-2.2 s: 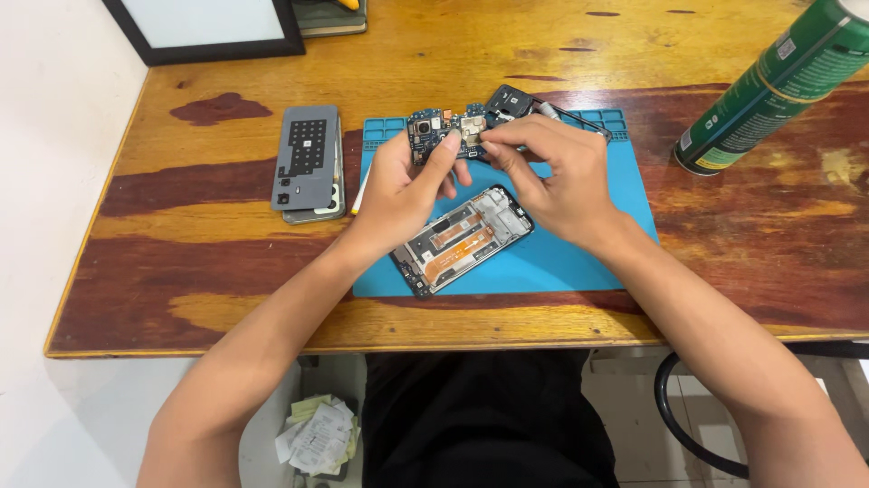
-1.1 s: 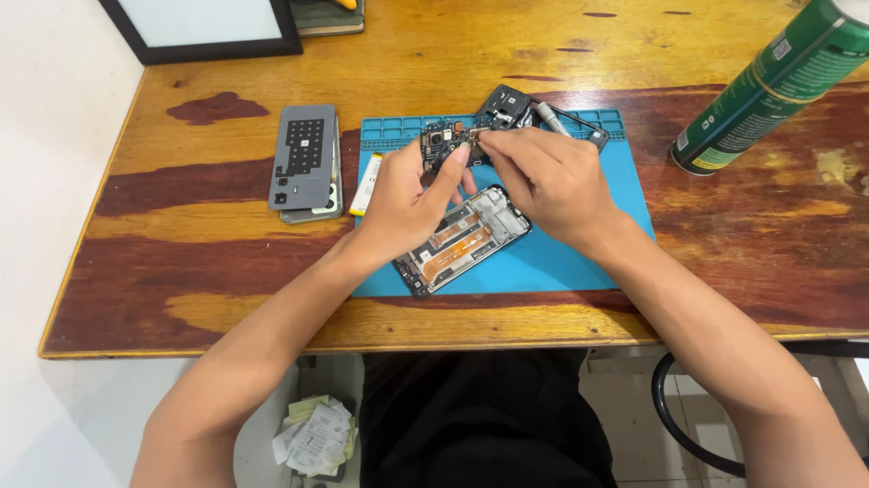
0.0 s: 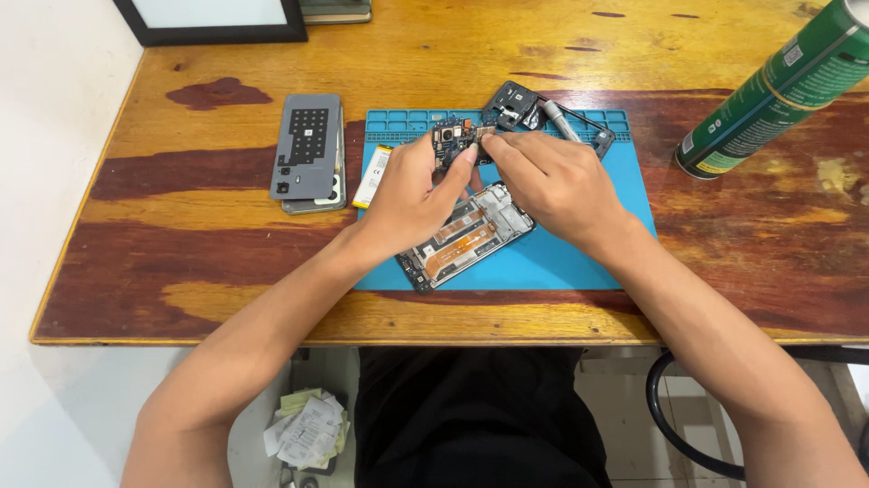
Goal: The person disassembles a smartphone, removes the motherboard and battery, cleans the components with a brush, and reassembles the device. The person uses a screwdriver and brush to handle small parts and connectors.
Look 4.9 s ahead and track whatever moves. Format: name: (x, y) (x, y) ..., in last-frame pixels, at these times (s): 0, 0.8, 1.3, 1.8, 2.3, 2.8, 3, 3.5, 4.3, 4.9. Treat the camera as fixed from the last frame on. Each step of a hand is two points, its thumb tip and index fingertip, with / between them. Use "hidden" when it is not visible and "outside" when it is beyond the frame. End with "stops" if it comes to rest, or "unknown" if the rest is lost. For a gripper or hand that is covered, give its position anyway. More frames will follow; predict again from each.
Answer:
right hand: (509, 156)/(490, 137) (503, 162)/(485, 139) (492, 151)/(489, 134) (503, 162)/(486, 138) (515, 127)/(517, 115) (516, 129)/(509, 115) (514, 126)/(512, 111) (508, 137)/(496, 126) (499, 144)/(491, 132) (499, 140)/(492, 131)

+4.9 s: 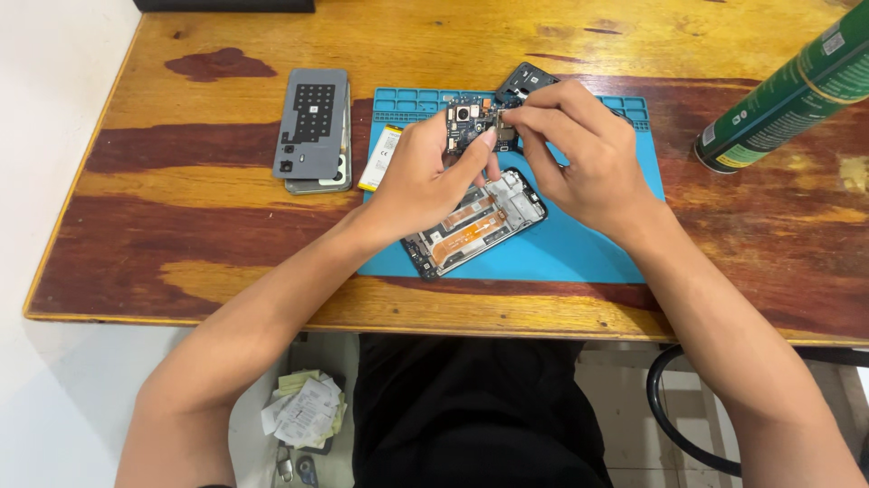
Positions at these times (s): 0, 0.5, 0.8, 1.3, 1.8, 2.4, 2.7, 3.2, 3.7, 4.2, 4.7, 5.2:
blue phone motherboard: (481, 125) (479, 123) (482, 124) (483, 128) (487, 116) (493, 93) (489, 104) (483, 103) (501, 128) (502, 133) (505, 126) (508, 125)
left hand: (494, 140)/(497, 146) (492, 135)/(497, 140) (493, 136)/(499, 138) (497, 140)/(500, 148) (494, 128)/(499, 140) (427, 74)/(500, 77) (473, 105)/(464, 52) (478, 111)/(470, 70) (493, 139)/(496, 96) (498, 145)/(501, 100) (496, 137)/(500, 95) (499, 136)/(501, 97)
right hand: (520, 121)/(513, 110) (524, 133)/(513, 115) (523, 128)/(515, 115) (521, 138)/(508, 122) (558, 84)/(554, 72) (535, 113)/(524, 77) (516, 133)/(508, 99) (524, 117)/(524, 106) (517, 123)/(513, 108) (518, 127)/(516, 112) (535, 103)/(532, 90) (533, 102)/(529, 79)

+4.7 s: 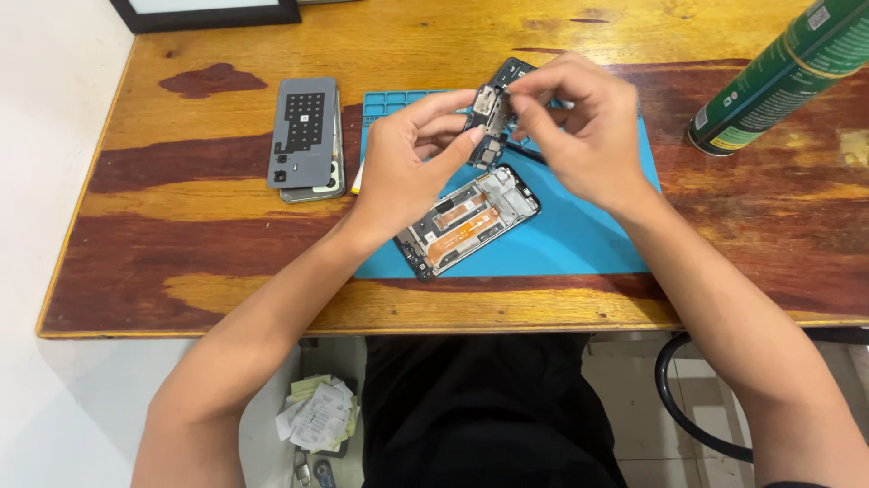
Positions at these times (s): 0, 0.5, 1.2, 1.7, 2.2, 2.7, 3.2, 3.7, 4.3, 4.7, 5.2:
blue phone motherboard: (487, 125) (490, 123) (490, 124) (491, 126) (484, 124) (487, 122) (487, 118) (472, 106) (487, 112) (489, 122) (507, 107)
left hand: (479, 136)/(481, 94) (480, 135)/(481, 97) (482, 138)/(484, 96) (483, 142)/(485, 99) (482, 135)/(482, 94) (486, 149)/(487, 92) (475, 130)/(476, 89) (463, 116)/(461, 79) (466, 117)/(472, 100) (471, 113)/(470, 122) (469, 120)/(480, 123)
right hand: (515, 100)/(511, 87) (513, 100)/(506, 77) (498, 116)/(497, 84) (498, 116)/(497, 88) (496, 122)/(498, 103) (496, 126)/(503, 111) (525, 94)/(532, 94) (531, 90)/(535, 90) (495, 120)/(504, 119) (499, 122)/(499, 120) (497, 133)/(502, 104)

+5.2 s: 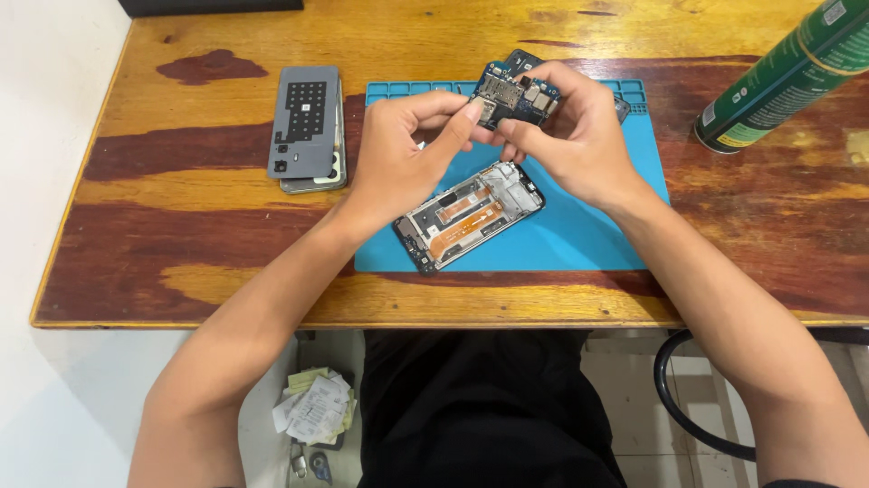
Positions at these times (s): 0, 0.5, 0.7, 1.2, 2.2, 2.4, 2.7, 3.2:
left hand: (476, 111)/(487, 114) (483, 118)/(496, 117) (490, 122)/(500, 122) (484, 118)/(494, 119) (483, 115)/(496, 121) (486, 119)/(493, 132) (485, 119)/(495, 126) (486, 121)/(498, 125)
right hand: (504, 125)/(509, 96) (503, 120)/(517, 106) (508, 110)/(517, 105) (507, 119)/(519, 109) (507, 123)/(513, 108) (506, 121)/(517, 111) stops

